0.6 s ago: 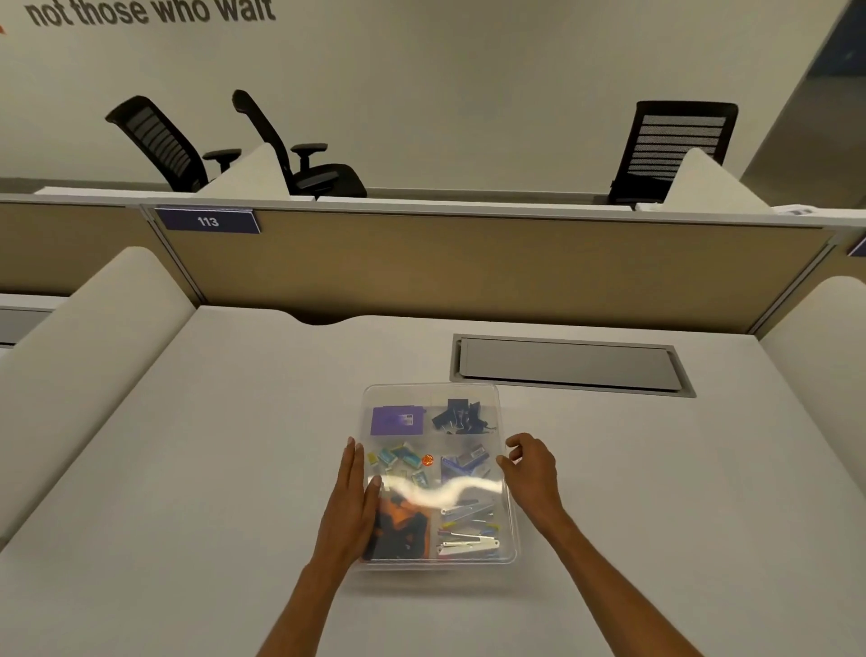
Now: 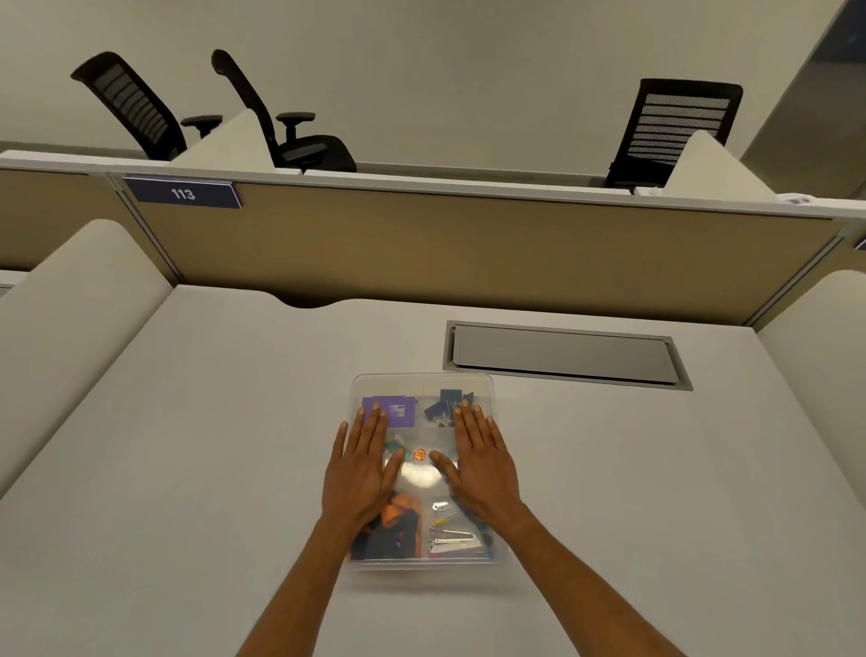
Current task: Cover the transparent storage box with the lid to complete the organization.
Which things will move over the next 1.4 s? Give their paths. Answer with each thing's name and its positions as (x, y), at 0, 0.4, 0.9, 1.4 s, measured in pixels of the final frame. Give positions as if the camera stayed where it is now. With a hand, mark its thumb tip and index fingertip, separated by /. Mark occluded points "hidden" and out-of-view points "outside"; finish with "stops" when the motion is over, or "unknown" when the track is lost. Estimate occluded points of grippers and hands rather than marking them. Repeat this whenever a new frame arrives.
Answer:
left hand: (400, 451)/(380, 413) (417, 456)/(399, 414) (419, 455)/(404, 416) (421, 454)/(407, 420)

